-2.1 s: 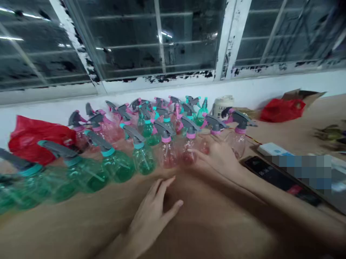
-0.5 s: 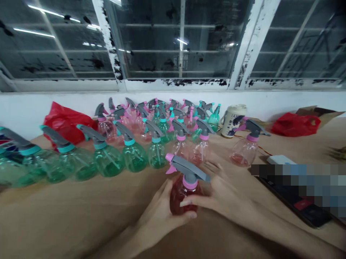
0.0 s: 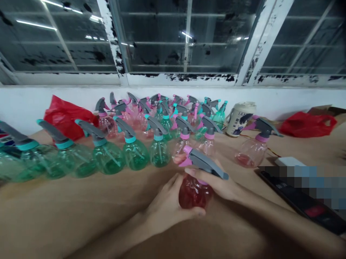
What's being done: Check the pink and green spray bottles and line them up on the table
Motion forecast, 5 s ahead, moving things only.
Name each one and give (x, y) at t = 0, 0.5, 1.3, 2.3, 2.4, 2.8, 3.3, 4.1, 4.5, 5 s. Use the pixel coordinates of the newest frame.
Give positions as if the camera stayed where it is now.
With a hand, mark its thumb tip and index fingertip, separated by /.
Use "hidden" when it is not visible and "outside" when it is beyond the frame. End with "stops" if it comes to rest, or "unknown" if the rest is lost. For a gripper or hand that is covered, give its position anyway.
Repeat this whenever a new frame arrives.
pink spray bottle with grey trigger: (196, 186) (214, 176) (211, 171) (212, 167) (212, 167) (212, 168) (212, 168) (212, 169) stops
left hand: (202, 212)/(193, 176) (187, 210)/(187, 176) (187, 205)/(186, 178) (186, 200)/(185, 177) stops
right hand: (187, 171)/(177, 159) (207, 163)/(200, 162) (200, 157)/(194, 154) (207, 153)/(202, 159) (204, 154)/(198, 155) (201, 157)/(194, 151) (201, 158)/(195, 153) (204, 158)/(194, 151) (201, 159)/(196, 152) (206, 155)/(203, 161)

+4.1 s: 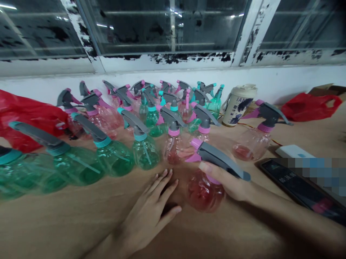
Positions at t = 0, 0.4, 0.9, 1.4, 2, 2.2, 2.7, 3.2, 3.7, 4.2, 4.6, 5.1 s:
right hand: (197, 168)/(183, 156) (193, 168)/(186, 157) (199, 161)/(196, 167) (195, 167)/(188, 161) (194, 166)/(188, 157) (193, 168)/(189, 160) (198, 162)/(199, 172) (194, 170)/(196, 166) (194, 170)/(197, 168) (192, 166)/(198, 170) (194, 168)/(197, 171) (201, 199)/(196, 156)

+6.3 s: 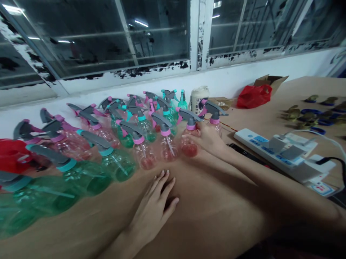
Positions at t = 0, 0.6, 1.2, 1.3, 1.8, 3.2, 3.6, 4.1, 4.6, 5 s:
pink spray bottle with grey trigger: (214, 127) (214, 127) (211, 131) (211, 131) (214, 165) (155, 195) (157, 193) (158, 191) stops
left hand: (176, 199)/(174, 180) (179, 197)/(177, 178) (194, 188)/(191, 173) (194, 188)/(191, 173) (191, 190)/(186, 167) (162, 224)/(153, 184) (159, 219)/(153, 186) (158, 216)/(153, 186) stops
right hand: (185, 134)/(190, 126) (187, 135)/(192, 123) (210, 125)/(213, 119) (209, 122)/(210, 121) (215, 152)/(215, 147) (137, 181)/(133, 181) (139, 184)/(138, 184) (140, 179)/(143, 183) (136, 183)/(129, 174) (136, 184)/(131, 175)

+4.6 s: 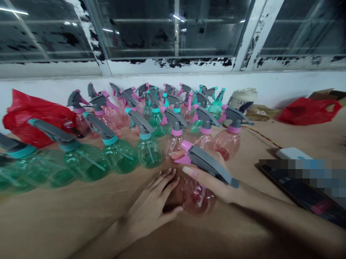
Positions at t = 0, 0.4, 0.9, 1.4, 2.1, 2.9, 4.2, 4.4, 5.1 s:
right hand: (185, 173)/(176, 160) (185, 173)/(177, 162) (184, 171)/(186, 171) (187, 171)/(180, 164) (187, 172)/(175, 161) (188, 169)/(184, 166) (186, 168)/(192, 172) (186, 166)/(185, 168) (185, 171)/(185, 165)

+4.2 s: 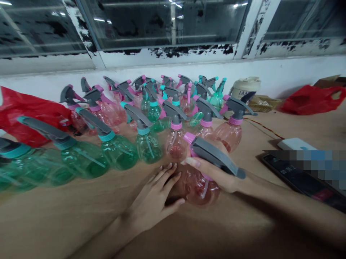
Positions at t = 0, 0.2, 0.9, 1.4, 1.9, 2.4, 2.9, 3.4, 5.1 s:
pink spray bottle with grey trigger: (203, 178) (201, 175) (202, 177) (202, 176) (202, 177) (202, 177) (203, 178) hidden (248, 129)
left hand: (183, 201)/(180, 175) (182, 199)/(180, 175) (182, 200)/(180, 176) (182, 200)/(181, 175) (182, 199)/(181, 175) (181, 199)/(180, 175) (182, 199)/(180, 176) (182, 200)/(180, 175) (197, 188)/(203, 170)
right hand: (186, 163)/(192, 167) (186, 161)/(185, 162) (185, 166)/(185, 160) (186, 166)/(181, 156) (183, 164)/(185, 164) (187, 169)/(181, 158) (187, 172)/(179, 155) unknown

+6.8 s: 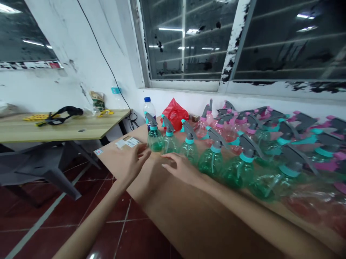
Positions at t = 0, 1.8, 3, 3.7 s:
green spray bottle with grey trigger: (155, 137) (158, 149) outside outside
left hand: (150, 150)/(148, 145) (162, 156)/(153, 147) outside (328, 254)/(326, 234)
right hand: (165, 165)/(161, 158) (189, 178)/(182, 167) outside outside

